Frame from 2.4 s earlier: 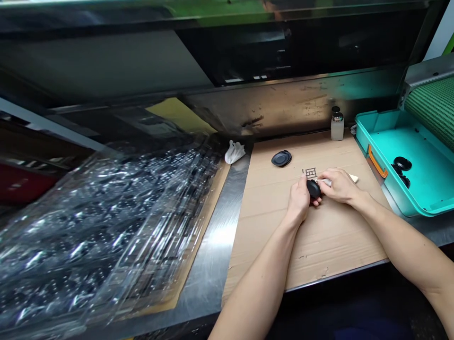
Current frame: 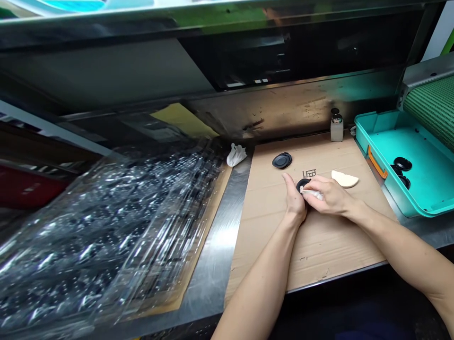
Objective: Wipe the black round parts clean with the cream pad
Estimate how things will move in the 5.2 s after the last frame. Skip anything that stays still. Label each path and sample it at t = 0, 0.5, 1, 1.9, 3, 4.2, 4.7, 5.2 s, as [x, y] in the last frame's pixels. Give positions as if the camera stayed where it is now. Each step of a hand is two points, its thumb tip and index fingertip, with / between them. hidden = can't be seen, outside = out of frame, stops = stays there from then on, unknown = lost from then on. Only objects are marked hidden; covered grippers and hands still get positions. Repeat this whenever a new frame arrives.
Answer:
small white cloth: [312, 193] [310, 189] [317, 186] [322, 180] [312, 181] [316, 188] [318, 185] [316, 202]
right hand: [308, 194]/[303, 192] [310, 190]/[303, 188] [315, 192]/[310, 191] [320, 181]/[315, 180] [314, 187]/[309, 184] [314, 190]/[309, 188] [316, 186]/[313, 183] [308, 195]/[303, 197]

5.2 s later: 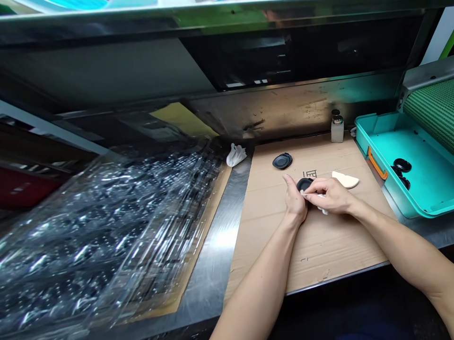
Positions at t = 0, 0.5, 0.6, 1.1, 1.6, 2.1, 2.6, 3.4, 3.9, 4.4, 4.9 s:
black round part: [304, 185] [312, 193] [312, 193] [321, 189] [320, 188] [300, 186] [275, 162] [301, 210] [287, 243] [289, 241] [266, 166]
small white cloth: [318, 202] [336, 169] [337, 169] [339, 168] [340, 168] [345, 163] stops
left hand: [285, 174]/[314, 180] [303, 170]/[325, 184] [304, 170]/[327, 184] [340, 197]/[318, 166] [339, 196]/[317, 166] [309, 184]/[296, 168] [286, 168]/[271, 148] [296, 213]/[294, 194] [307, 243]/[271, 208] [283, 233]/[302, 224] [279, 170]/[258, 147]
right hand: [310, 196]/[304, 197] [334, 165]/[330, 163] [334, 165]/[329, 163] [336, 164]/[332, 163] [336, 163]/[332, 162] [342, 160]/[341, 161] [326, 178]/[329, 177] [322, 181]/[325, 179] stops

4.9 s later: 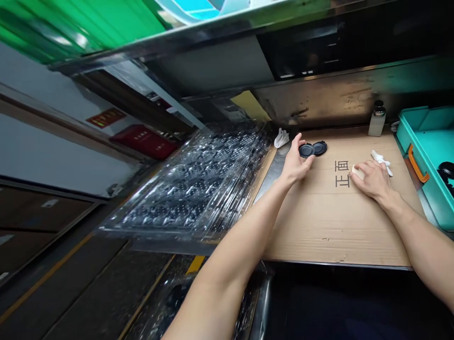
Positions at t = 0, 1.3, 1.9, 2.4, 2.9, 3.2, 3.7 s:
black round part: [306, 150] hidden [334, 201] stops
black round part: [319, 148] [330, 205] [322, 206] [325, 209] [307, 190] [311, 208] [319, 195]
left hand: [315, 156]/[301, 133] [322, 192]/[338, 187] [314, 189]/[333, 193] [317, 192]/[337, 195] [315, 182]/[318, 174] [304, 188]/[325, 190] [331, 199]/[327, 184]

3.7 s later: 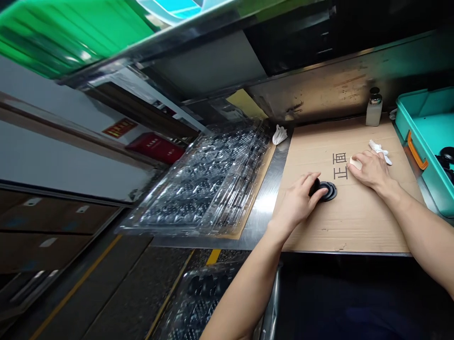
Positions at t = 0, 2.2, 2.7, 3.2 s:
black round part: [328, 192] [351, 276] [347, 268] [344, 268]
black round part: [315, 187] [352, 271] [347, 265] [345, 265]
orange air blow gun: hidden hidden outside [401, 339]
left hand: [327, 191]/[322, 176] [346, 259]/[353, 259] [341, 252]/[346, 251] [355, 270]/[351, 257]

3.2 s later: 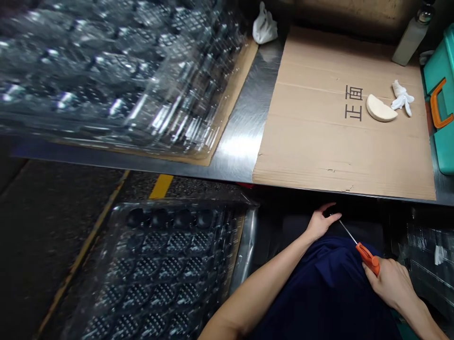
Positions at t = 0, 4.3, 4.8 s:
orange air blow gun: [367, 258] outside outside
left hand: [340, 213]/[336, 204] outside outside

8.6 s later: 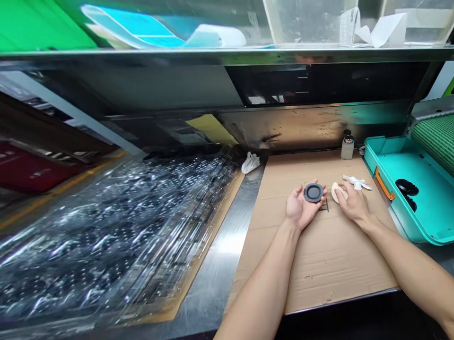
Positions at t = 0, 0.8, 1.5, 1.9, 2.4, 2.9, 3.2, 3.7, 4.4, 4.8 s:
black round part: [313, 193] [313, 190] [311, 192] [314, 198] [320, 200] [319, 193] [308, 190] [319, 198] [322, 201] [321, 204]
small white cloth: [357, 182] [357, 182] [357, 182] [355, 160] [354, 136] [353, 137] [332, 151] hidden hidden hidden
cream half-round pad: [338, 193] [334, 193] [331, 197] [338, 206] [338, 206] [338, 206] [338, 206] hidden hidden hidden
left hand: [305, 186]/[317, 180] [304, 185]/[320, 179] [301, 184]/[318, 184] [307, 180]/[318, 187] [310, 181]/[327, 189] [310, 182]/[323, 182] [297, 181]/[315, 183] [313, 183]/[327, 204] [316, 185]/[328, 209] [318, 187]/[329, 210]
right hand: [338, 191]/[338, 186] [336, 191]/[337, 186] [333, 193]/[333, 191] [347, 175]/[347, 178] [352, 136]/[351, 138] [352, 135]/[350, 138] [331, 151]/[332, 154] [325, 189]/[322, 192] [325, 193]/[323, 197] [327, 194]/[324, 197]

